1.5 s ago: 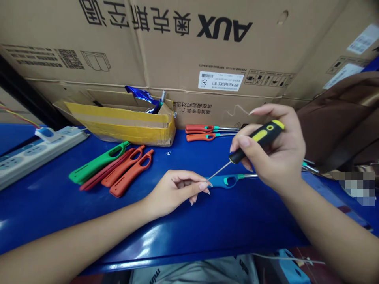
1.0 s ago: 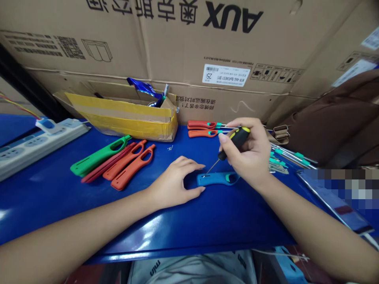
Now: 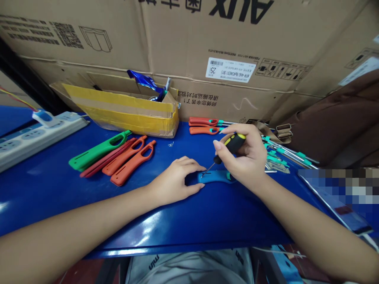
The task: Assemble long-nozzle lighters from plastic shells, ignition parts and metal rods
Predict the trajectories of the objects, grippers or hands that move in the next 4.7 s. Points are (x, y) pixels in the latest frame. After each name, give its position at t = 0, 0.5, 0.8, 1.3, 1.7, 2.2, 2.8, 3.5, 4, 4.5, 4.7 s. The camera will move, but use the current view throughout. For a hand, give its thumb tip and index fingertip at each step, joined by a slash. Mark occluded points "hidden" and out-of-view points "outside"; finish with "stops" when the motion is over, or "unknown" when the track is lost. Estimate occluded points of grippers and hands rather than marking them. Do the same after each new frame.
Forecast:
right hand: (214, 144)/(223, 135) (211, 154)/(217, 133) (212, 158)/(214, 127) (215, 156)/(213, 122) (217, 154)/(213, 125) (221, 148)/(222, 133) (227, 150)/(216, 125) (224, 155)/(212, 131) (220, 156)/(215, 132) (229, 153)/(217, 129) (226, 154)/(218, 135)

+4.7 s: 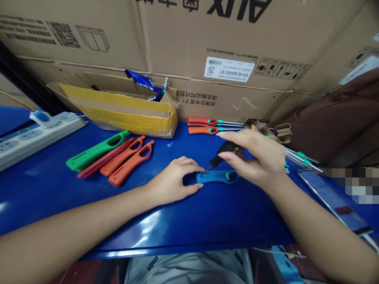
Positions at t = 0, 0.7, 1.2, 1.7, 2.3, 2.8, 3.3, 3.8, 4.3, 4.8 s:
black and yellow screwdriver: (221, 155) (220, 153) (216, 151) (218, 153) (214, 150) (219, 154) (218, 153) stops
right hand: (223, 154)/(216, 135) (218, 152)/(213, 131) (220, 152)/(210, 128) (218, 151)/(212, 133) (221, 151)/(207, 126) (218, 155)/(209, 135) (226, 152)/(209, 133) (222, 153)/(213, 137) (220, 154)/(208, 130) (219, 153)/(209, 136)

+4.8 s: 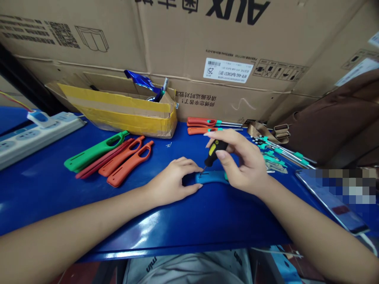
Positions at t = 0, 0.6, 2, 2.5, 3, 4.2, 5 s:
black and yellow screwdriver: (214, 153) (215, 154) (211, 156) (211, 152) (213, 150) (210, 153) (249, 127)
right hand: (218, 153)/(208, 136) (221, 154)/(208, 136) (216, 158)/(203, 137) (215, 155)/(203, 133) (217, 153)/(206, 131) (214, 156)/(204, 136) (260, 116)/(263, 110)

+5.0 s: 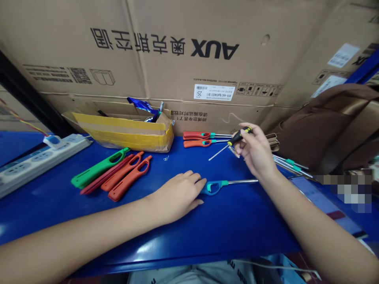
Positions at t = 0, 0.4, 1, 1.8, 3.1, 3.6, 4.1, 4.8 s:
black and yellow screwdriver: (233, 140) (253, 138) (245, 144) (249, 149) (261, 136) (263, 135) (263, 136) (261, 137)
blue long-nozzle lighter: (214, 187) (204, 149) (206, 141) stops
left hand: (199, 198)/(205, 183) (194, 155)/(198, 150) (202, 143)/(201, 138) (202, 143)/(199, 138) (200, 146)/(200, 140) (199, 144)/(194, 140) (199, 147)/(200, 140) (203, 148)/(201, 143)
right hand: (240, 131)/(243, 125) (249, 133)/(247, 129) (238, 139)/(237, 135) (234, 141)/(233, 138) (255, 134)/(260, 133) (254, 134)/(260, 134) stops

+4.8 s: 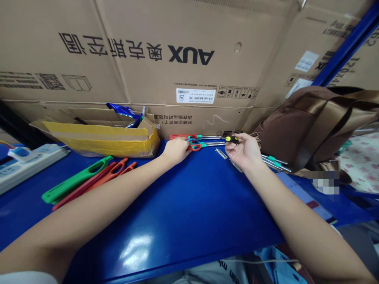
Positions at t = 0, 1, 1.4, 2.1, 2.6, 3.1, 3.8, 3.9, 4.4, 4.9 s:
black and yellow screwdriver: (229, 140) (223, 156) (215, 162) stops
orange lighter shell half: (130, 167) (131, 169) (122, 179) (183, 195) (186, 185) (186, 182) (186, 177) (186, 174) (182, 181) (186, 180)
orange lighter shell half: hidden hidden hidden (182, 199) (184, 188) (186, 185) (185, 184) (185, 185) (184, 200) (187, 198)
left hand: (190, 150)/(188, 146) (132, 185)/(131, 180) (120, 187)/(117, 184) (185, 202)/(186, 190) (182, 191)/(189, 177) (182, 189)/(186, 177) (184, 189)/(185, 172) (184, 189)/(184, 168) (184, 184)/(185, 171) (180, 196)/(191, 188)
right hand: (233, 134)/(239, 135) (226, 158)/(225, 154) (222, 153)/(221, 150) (188, 208)/(187, 190) (188, 194)/(192, 184) (189, 190)/(191, 181) (194, 173)/(194, 177) (196, 169)/(195, 174) (191, 190)/(193, 191) (199, 189)/(198, 186)

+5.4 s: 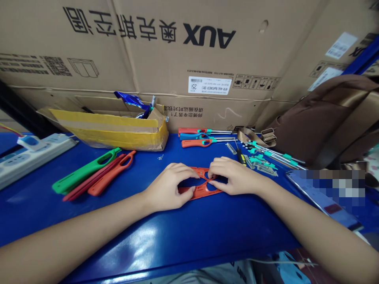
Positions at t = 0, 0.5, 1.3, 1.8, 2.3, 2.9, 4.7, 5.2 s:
metal nozzle rod with teal collar: hidden hidden hidden hidden (265, 148) (269, 135) (263, 142) (264, 138)
left hand: (193, 188)/(202, 180) (193, 185)/(201, 180) (200, 199)/(204, 179) (198, 195)/(203, 179) (198, 194)/(197, 186) (198, 194)/(196, 187) unknown
right hand: (211, 183)/(211, 183) (211, 183)/(211, 183) (273, 155)/(269, 152) (272, 155)/(269, 152) (265, 152)/(266, 150) (261, 133)/(262, 135) (256, 145)/(254, 146) (258, 138)/(257, 140)

